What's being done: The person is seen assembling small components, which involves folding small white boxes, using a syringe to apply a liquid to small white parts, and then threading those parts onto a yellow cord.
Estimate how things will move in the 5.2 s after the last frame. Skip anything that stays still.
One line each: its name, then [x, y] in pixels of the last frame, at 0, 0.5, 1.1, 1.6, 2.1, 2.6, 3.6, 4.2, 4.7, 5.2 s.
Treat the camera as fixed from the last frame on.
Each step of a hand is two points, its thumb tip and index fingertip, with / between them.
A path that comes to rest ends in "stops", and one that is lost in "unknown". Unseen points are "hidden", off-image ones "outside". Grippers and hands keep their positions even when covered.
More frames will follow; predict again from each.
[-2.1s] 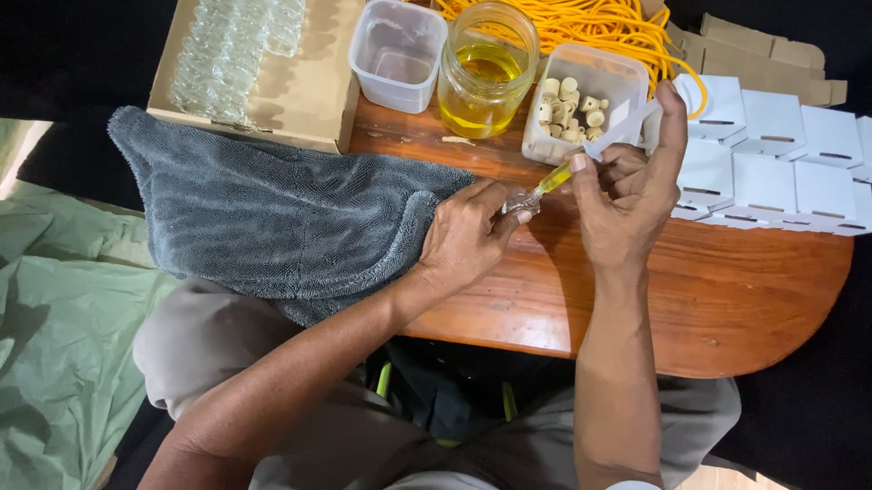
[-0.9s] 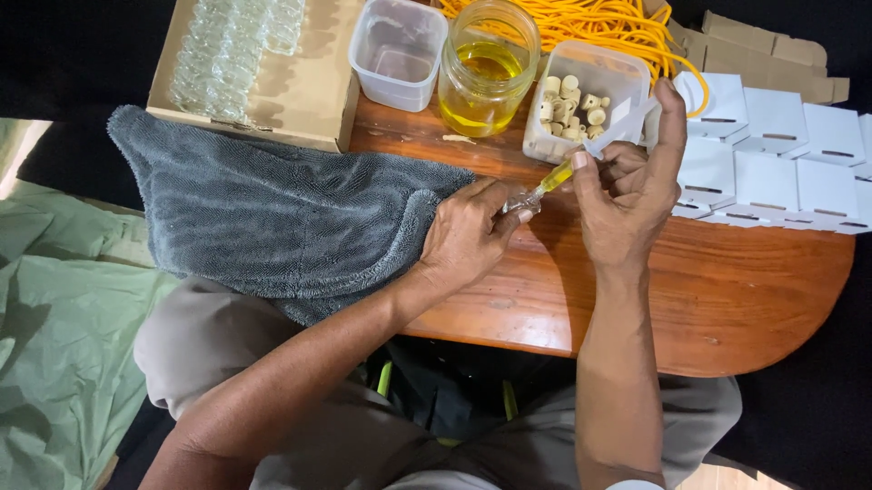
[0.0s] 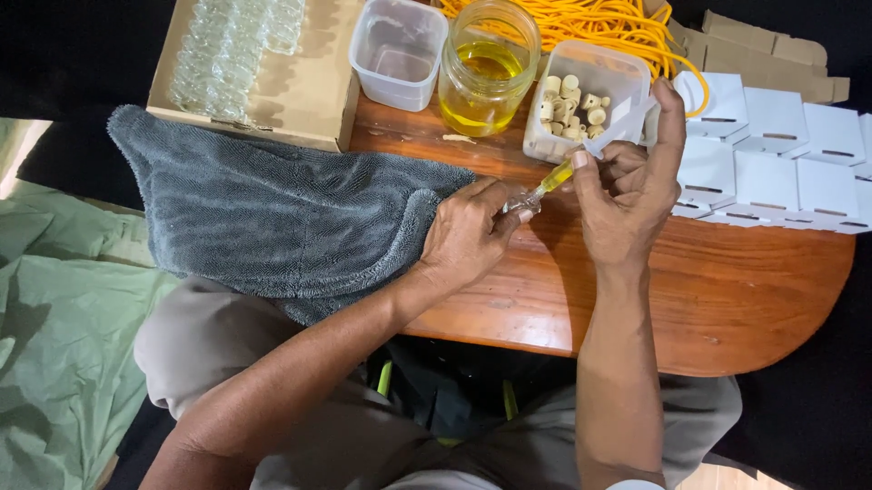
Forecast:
right hand: [581, 151]/[662, 90] [583, 150]/[663, 88] [583, 152]/[660, 90] [581, 150]/[661, 90] [582, 152]/[656, 90] [580, 152]/[656, 92] [579, 148]/[654, 95] [580, 148]/[649, 92] [580, 148]/[648, 96] [579, 148]/[644, 96]

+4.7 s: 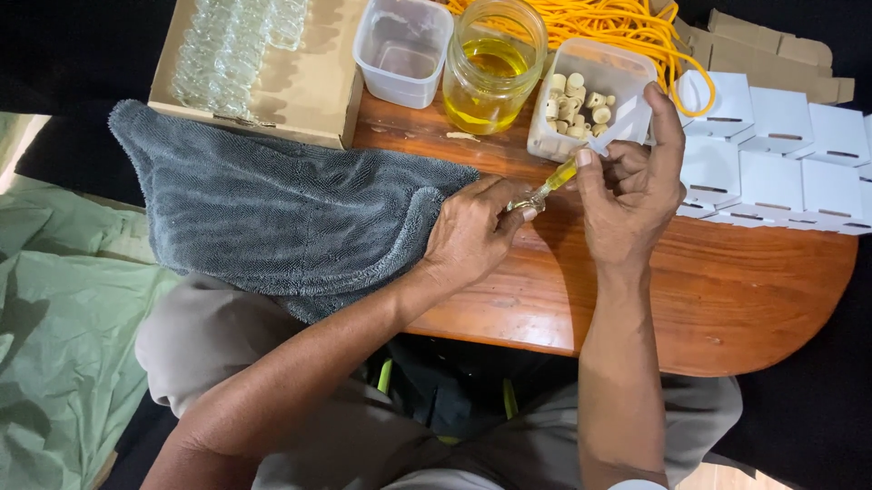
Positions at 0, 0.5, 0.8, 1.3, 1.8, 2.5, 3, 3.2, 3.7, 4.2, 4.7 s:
right hand: [585, 146]/[655, 94] [584, 146]/[650, 94] [584, 146]/[647, 96] [585, 147]/[645, 97] [581, 146]/[638, 99] [582, 147]/[636, 102] stops

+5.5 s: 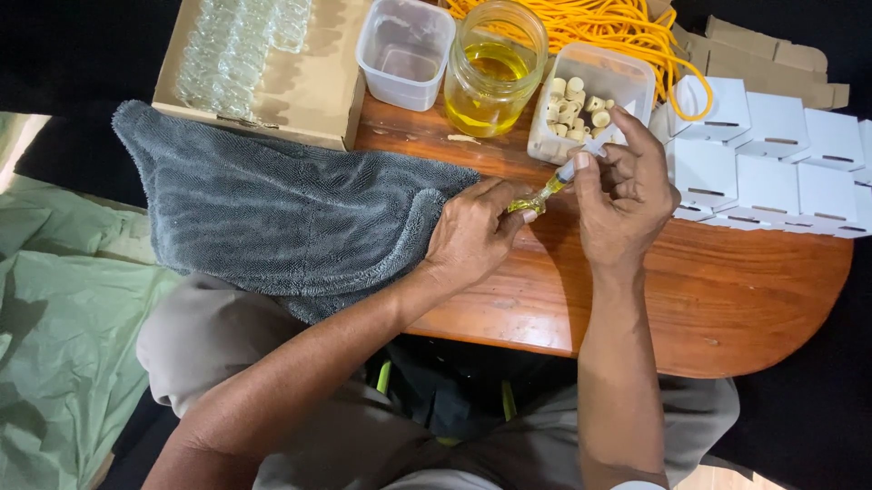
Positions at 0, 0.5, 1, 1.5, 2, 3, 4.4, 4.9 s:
plastic syringe: [576, 163] [575, 164] [574, 165] [572, 166] [571, 167] [585, 159] [516, 41] hidden
left hand: [530, 213]/[533, 193] [530, 213]/[533, 194] [532, 213]/[533, 192] [532, 212]/[535, 190] [531, 212]/[534, 192] [514, 212]/[519, 189] [494, 57]/[478, 23] [481, 50]/outside
right hand: [600, 153]/[631, 114] [595, 154]/[622, 119] [597, 153]/[625, 119] [589, 153]/[612, 121] [590, 153]/[610, 125] [606, 157]/[632, 127] [524, 41]/[521, 33] [514, 57]/[511, 35]

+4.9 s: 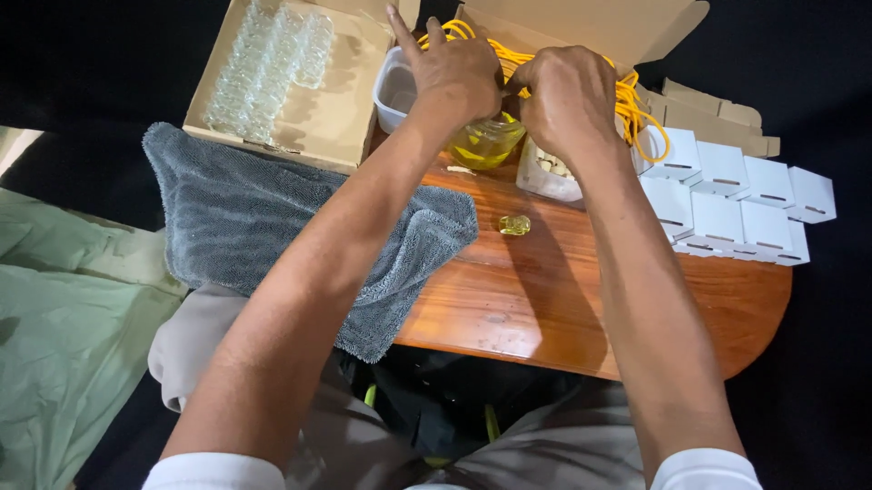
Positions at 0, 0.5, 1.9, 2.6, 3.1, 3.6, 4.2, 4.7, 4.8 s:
plastic syringe: hidden hidden hidden [527, 88] [554, 83] [571, 102] [594, 128] [587, 189] [591, 196]
left hand: [479, 94]/[470, 22] [484, 94]/[478, 35] [488, 103]/[478, 51] [491, 93]/[520, 66] [606, 294]/[603, 205] [557, 328]/[578, 292] [508, 244]/[505, 199] [509, 229]/[509, 206] [514, 231]/[510, 215]
right hand: [508, 101]/[506, 83] [520, 103]/[511, 89] [525, 96]/[518, 84] [557, 64]/[552, 69] [596, 56]/[592, 54] [593, 106]/[592, 108] [614, 121]/[607, 96] [594, 188]/[619, 160] [600, 194]/[623, 169]

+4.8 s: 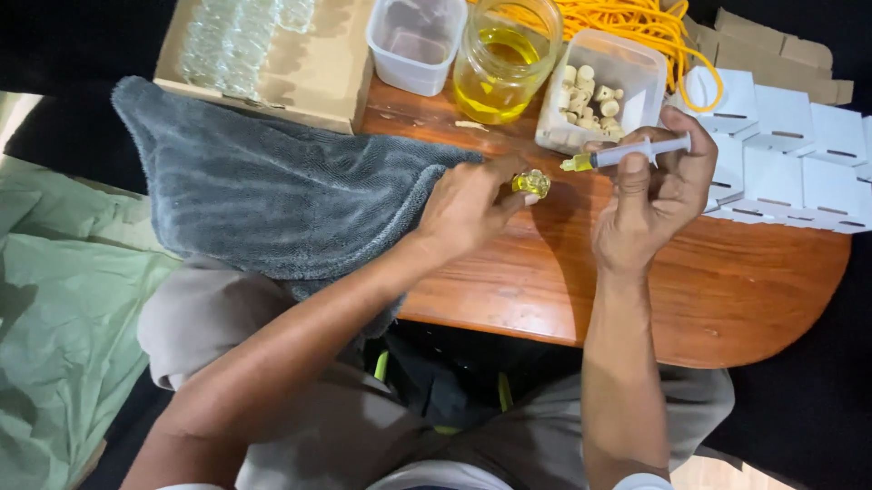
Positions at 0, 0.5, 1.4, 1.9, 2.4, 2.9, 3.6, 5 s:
plastic syringe: [624, 154] [608, 155] [583, 159] [584, 159] [582, 158] [581, 165] [580, 166] [599, 82]
small glass bottle: [530, 184] [531, 198] [529, 200] [529, 201] [529, 201] [531, 199] [532, 200] [534, 211]
left hand: [530, 197]/[526, 178] [533, 212]/[537, 200] [534, 211]/[535, 198] [536, 211]/[540, 190] [535, 211]/[542, 184] [536, 209]/[540, 189] [535, 210]/[539, 188] [526, 217]/[545, 196]
right hand: [636, 151]/[667, 119] [609, 149]/[665, 124] [584, 153]/[632, 125] [584, 151]/[626, 123] [587, 149]/[621, 123] [586, 160]/[624, 135] [586, 160]/[619, 138] [584, 80]/[615, 48]

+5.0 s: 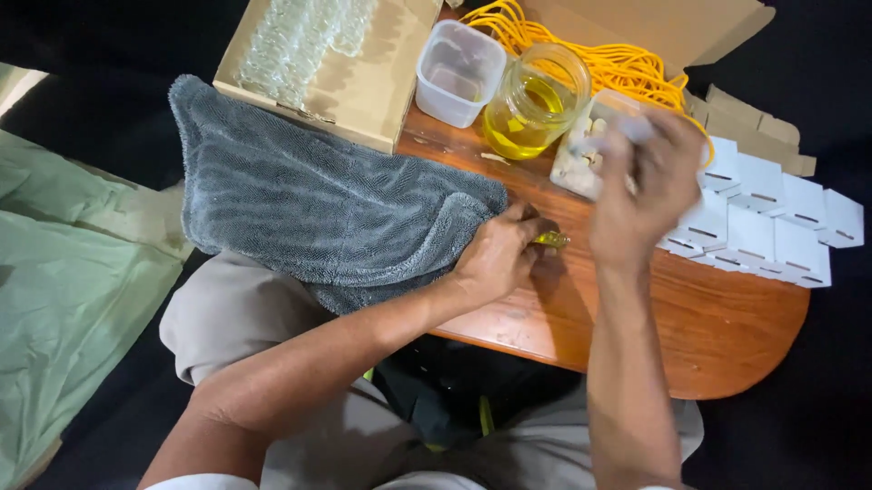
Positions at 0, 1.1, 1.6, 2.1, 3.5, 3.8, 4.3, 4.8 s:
plastic syringe: [620, 135] [457, 79] stops
small glass bottle: [549, 240] [536, 215] [600, 227] [611, 233] [550, 223] [541, 220] [515, 227] [533, 223]
grey fluffy towel: [331, 204] [331, 204] [337, 208] [356, 226] [313, 214] stops
left hand: [539, 245]/[558, 227] [539, 228]/[540, 207] [495, 247]/[504, 227] [527, 259]/[548, 239] [556, 223]/[551, 202] [550, 230]/[546, 211] [533, 240]/[532, 224] [546, 236]/[547, 227]
right hand: [616, 133]/[646, 111] [536, 239]/[546, 203] [591, 231]/[614, 215] [601, 234]/[621, 219] [560, 241]/[590, 209] [560, 235]/[565, 241] [685, 346]/[704, 334] [751, 374]/[759, 370]

